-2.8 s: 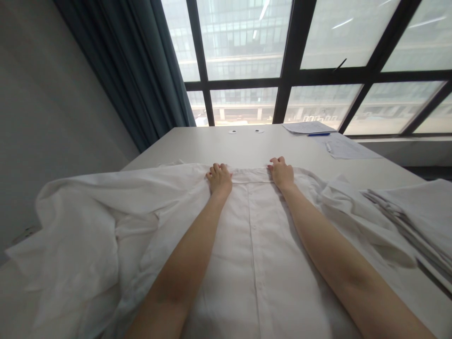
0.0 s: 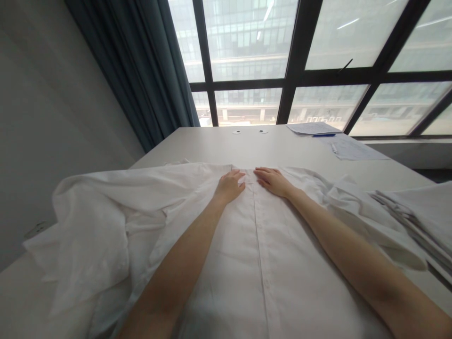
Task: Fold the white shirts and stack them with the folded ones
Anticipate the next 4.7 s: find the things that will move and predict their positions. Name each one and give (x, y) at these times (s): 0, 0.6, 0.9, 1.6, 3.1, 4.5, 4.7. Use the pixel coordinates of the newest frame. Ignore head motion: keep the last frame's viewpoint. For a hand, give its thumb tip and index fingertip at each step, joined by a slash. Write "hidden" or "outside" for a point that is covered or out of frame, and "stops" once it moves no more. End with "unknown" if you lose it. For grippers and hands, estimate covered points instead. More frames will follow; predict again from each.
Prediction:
left hand: (243, 183)/(245, 175) (242, 178)/(244, 177) (246, 182)/(246, 178) (242, 177)/(244, 178) (236, 180)/(246, 181) (257, 189)/(259, 179) (255, 185)/(253, 175)
right hand: (261, 178)/(254, 172) (261, 183)/(253, 173) (259, 180)/(254, 176) (261, 182)/(254, 171) (272, 178)/(272, 180) (281, 173)/(273, 166) (274, 172)/(266, 165)

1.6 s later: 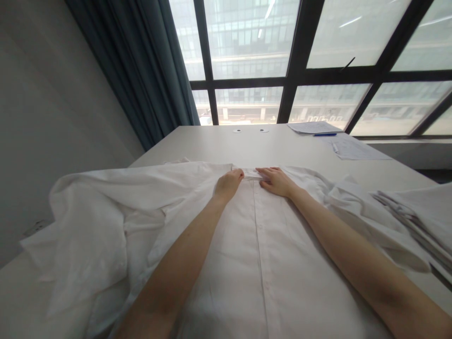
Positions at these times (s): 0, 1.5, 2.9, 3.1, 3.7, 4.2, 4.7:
left hand: (242, 176)/(244, 177) (236, 179)/(246, 180) (258, 188)/(259, 178) (256, 184)/(253, 174) (249, 182)/(239, 171) (245, 179)/(232, 169) (238, 178)/(231, 170)
right hand: (261, 181)/(254, 170) (273, 178)/(273, 180) (282, 172)/(274, 165) (274, 171)/(266, 164) (261, 181)/(254, 174) (271, 174)/(272, 166) (279, 170)/(278, 167)

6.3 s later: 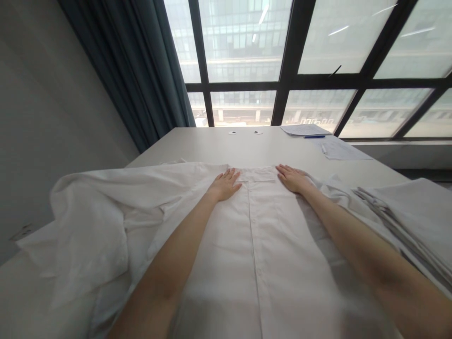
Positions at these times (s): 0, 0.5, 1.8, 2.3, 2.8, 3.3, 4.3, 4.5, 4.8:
white button-up shirt: (251, 239) (251, 241) (252, 248) (255, 256) (255, 264) (255, 273) (256, 272) (256, 271) (254, 265)
left hand: (240, 183)/(239, 173) (237, 183)/(232, 173) (230, 210)/(225, 194) (227, 248)/(227, 225) outside/(219, 283) outside/(258, 302) outside/(246, 338) (261, 318)/(257, 262) (268, 295)/(259, 246)
right hand: (278, 174)/(275, 167) (324, 184)/(314, 177) (272, 203)/(270, 190) (291, 233)/(281, 215) (328, 286)/(312, 250) outside/(277, 299) (371, 307)/(346, 264) (315, 299)/(293, 265) (282, 286)/(266, 253)

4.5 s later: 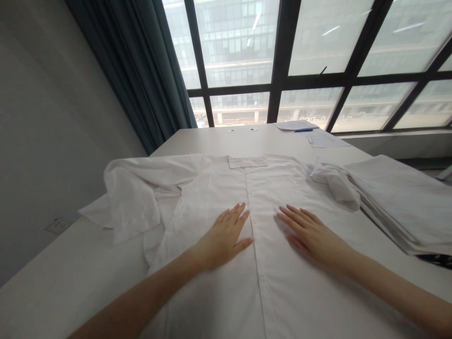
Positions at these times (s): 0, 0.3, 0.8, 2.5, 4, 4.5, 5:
left hand: (253, 241)/(251, 214) (259, 233)/(253, 208) (221, 241)/(222, 215) (252, 221)/(256, 205) outside/(274, 307) (242, 337)/outside (212, 218)/(212, 201)
right hand: (290, 233)/(276, 215) (269, 228)/(258, 211) (321, 220)/(314, 202) (322, 335)/(288, 325) (267, 207)/(257, 196) stops

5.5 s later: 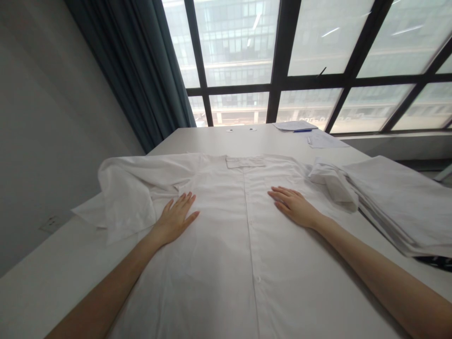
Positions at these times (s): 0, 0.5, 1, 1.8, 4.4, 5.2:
left hand: (195, 212)/(194, 197) (195, 212)/(195, 197) (194, 212)/(194, 197) (196, 211)/(198, 199) (185, 225)/(187, 219) (214, 252)/(219, 252)
right hand: (276, 202)/(268, 193) (299, 191)/(293, 184) (326, 176)/(321, 164) (275, 202)/(271, 204) (309, 184)/(302, 184) (301, 190)/(292, 190)

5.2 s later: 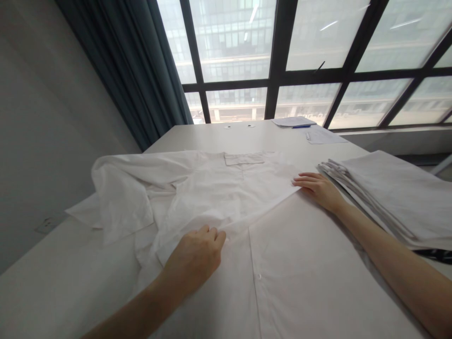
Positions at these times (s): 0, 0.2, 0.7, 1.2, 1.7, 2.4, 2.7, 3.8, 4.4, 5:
left hand: (214, 250)/(219, 250) (205, 256)/(215, 252) (225, 278)/(220, 286) (228, 243)/(243, 227) (224, 236)/(228, 232) (222, 233)/(225, 237) (222, 232)/(223, 236) (224, 245)/(237, 227) (223, 266)/(239, 236) (205, 231)/(205, 230)
right hand: (300, 186)/(291, 186) (300, 186)/(291, 186) (306, 186)/(300, 190) (301, 185)/(294, 182) (291, 190)/(284, 186) (236, 228)/(228, 227) (237, 227)/(233, 229) (239, 221)/(238, 223) (247, 217)/(241, 221) (248, 217)/(240, 218)

